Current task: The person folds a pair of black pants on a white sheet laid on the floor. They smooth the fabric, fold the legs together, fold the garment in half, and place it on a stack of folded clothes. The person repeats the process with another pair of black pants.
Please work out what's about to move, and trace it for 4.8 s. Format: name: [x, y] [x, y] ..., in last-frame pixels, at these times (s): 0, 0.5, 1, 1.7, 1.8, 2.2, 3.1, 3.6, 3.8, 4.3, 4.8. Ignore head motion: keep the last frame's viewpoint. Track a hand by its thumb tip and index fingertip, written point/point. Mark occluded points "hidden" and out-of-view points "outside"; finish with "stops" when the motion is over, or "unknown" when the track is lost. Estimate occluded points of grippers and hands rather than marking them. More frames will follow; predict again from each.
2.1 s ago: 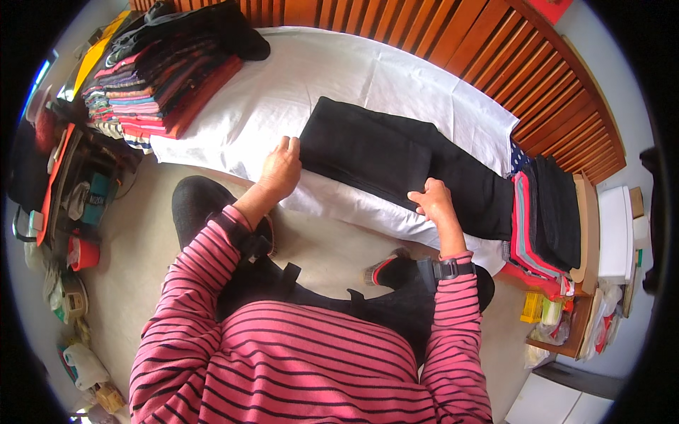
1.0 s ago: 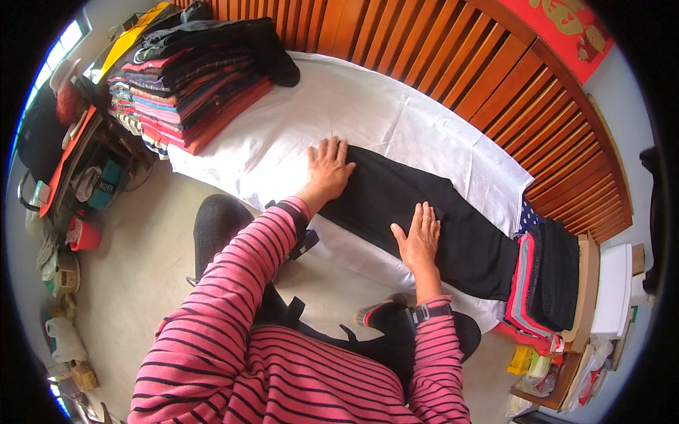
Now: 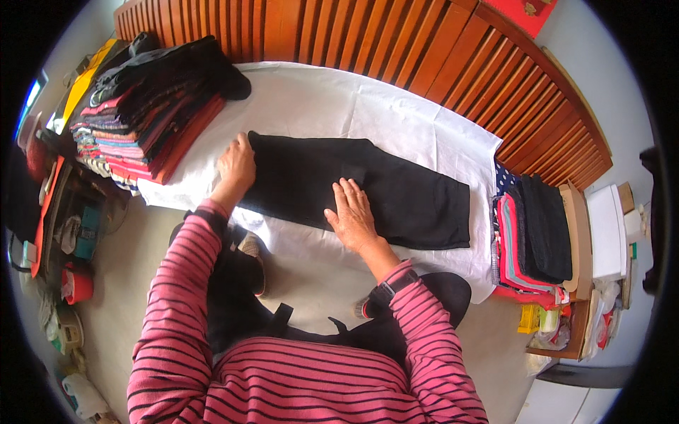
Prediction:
left hand: [255, 154]/[244, 145] [301, 180]/[292, 150] [296, 180]/[289, 150] [348, 191]/[345, 164] [347, 191]/[344, 165] unknown
right hand: [327, 212]/[337, 184] [388, 199]/[403, 181] [435, 217]/[445, 202] [467, 231]/[462, 231] [462, 236]/[459, 230] [467, 243]/[465, 240] [455, 208]/[461, 210] [454, 200]/[467, 201] [449, 198]/[461, 201] [454, 195]/[465, 203] [460, 204]/[470, 212]

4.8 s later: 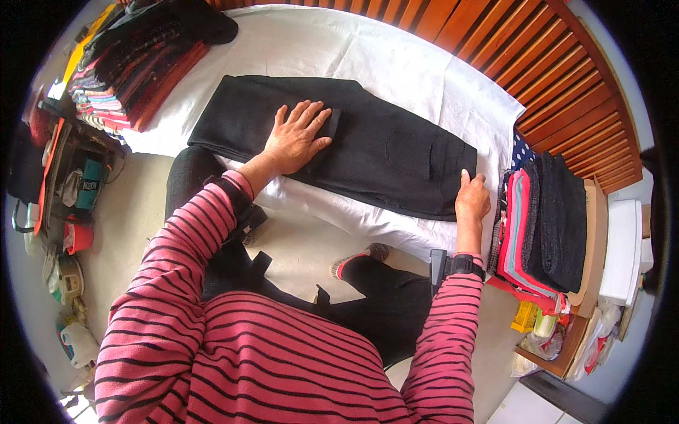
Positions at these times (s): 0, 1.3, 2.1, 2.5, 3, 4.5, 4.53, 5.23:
black pants: [342, 144] [339, 141] [355, 142] [344, 143] [280, 125] stops
left hand: [328, 140]/[326, 110] [361, 216]/[382, 188] [346, 171]/[360, 141] [348, 183]/[356, 151] [303, 170]/[311, 141] [231, 111]/[229, 110] [231, 111]/[229, 110] [227, 122]/[215, 118]
right hand: [465, 170]/[476, 182] [455, 179]/[456, 176] [484, 178]/[481, 176] [494, 140]/[494, 132] [342, 27]/[343, 25] [345, 191]/[349, 169] [344, 189]/[348, 170] [346, 165]/[347, 146]

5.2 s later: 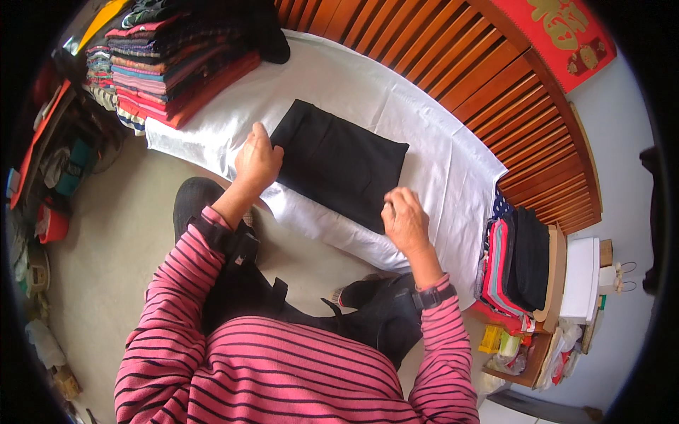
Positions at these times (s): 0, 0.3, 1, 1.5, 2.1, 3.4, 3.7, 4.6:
left hand: [279, 146]/[264, 139] [285, 152]/[271, 137] [286, 153]/[270, 146] [316, 152]/[315, 128] [322, 150]/[316, 123] [294, 159]/[292, 130] [274, 162]/[254, 147] [271, 147]/[263, 150]
right hand: [386, 209]/[390, 194] [362, 171]/[389, 149] [382, 173]/[396, 159] [366, 166]/[386, 145] [366, 166]/[383, 149] [357, 188]/[382, 174] [371, 201]/[395, 195] [360, 216]/[371, 215]

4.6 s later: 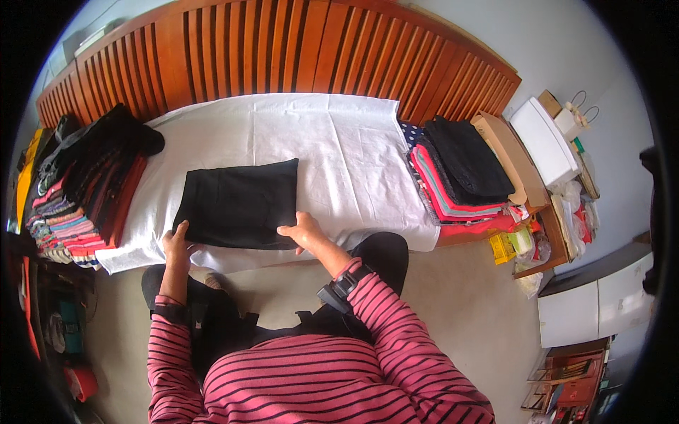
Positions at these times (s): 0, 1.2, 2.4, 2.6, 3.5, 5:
black pants: [240, 205] [259, 200] [316, 181] [323, 183] [394, 172] [467, 160]
left hand: [185, 219]/[185, 224] [198, 185]/[194, 188] [257, 128]/[260, 124] [265, 129]/[272, 122] [343, 131]/[347, 120] [469, 107]/[456, 88]
right hand: [280, 227]/[293, 220] [295, 221]/[297, 221] [381, 212]/[365, 188] [374, 216]/[374, 186] [441, 198]/[449, 187] [503, 179]/[499, 183]

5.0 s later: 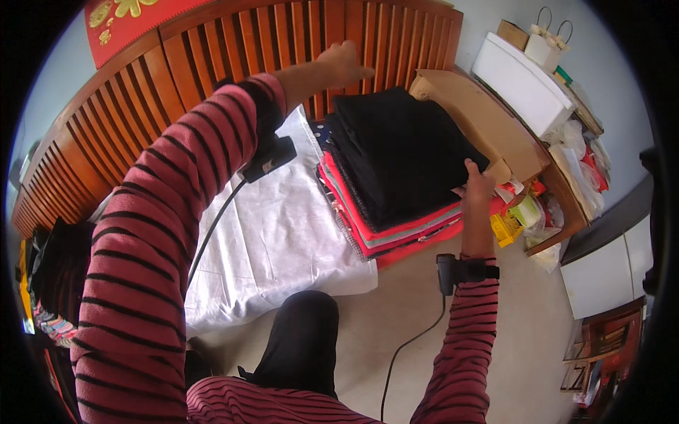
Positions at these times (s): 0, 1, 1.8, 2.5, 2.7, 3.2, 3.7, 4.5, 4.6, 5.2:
left hand: [373, 71]/[350, 54] [351, 114]/[340, 98] [395, 197]/[408, 171] [382, 210]/[399, 189] [399, 216]/[398, 189] [413, 215]/[414, 197] [417, 238]/[422, 208] [343, 104]/[349, 97] [340, 100]/[346, 96] [343, 120]/[334, 105]
right hand: [466, 157]/[463, 164] [468, 151]/[475, 155] [467, 143]/[477, 145] [470, 152]/[476, 151] [471, 151]/[479, 146] [415, 138]/[423, 113] [418, 145]/[434, 123] [414, 152]/[433, 125] unknown

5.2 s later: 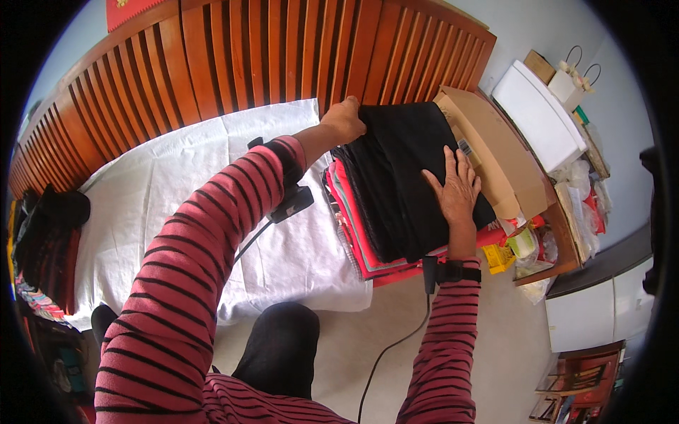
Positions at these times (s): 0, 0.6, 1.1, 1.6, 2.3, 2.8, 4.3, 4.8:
left hand: [360, 127]/[353, 109] [357, 113]/[357, 104] [412, 202]/[410, 150] [405, 199]/[394, 149] [408, 213]/[400, 164] [397, 225]/[405, 189] [218, 321]/[221, 309] [214, 328]/[216, 318]

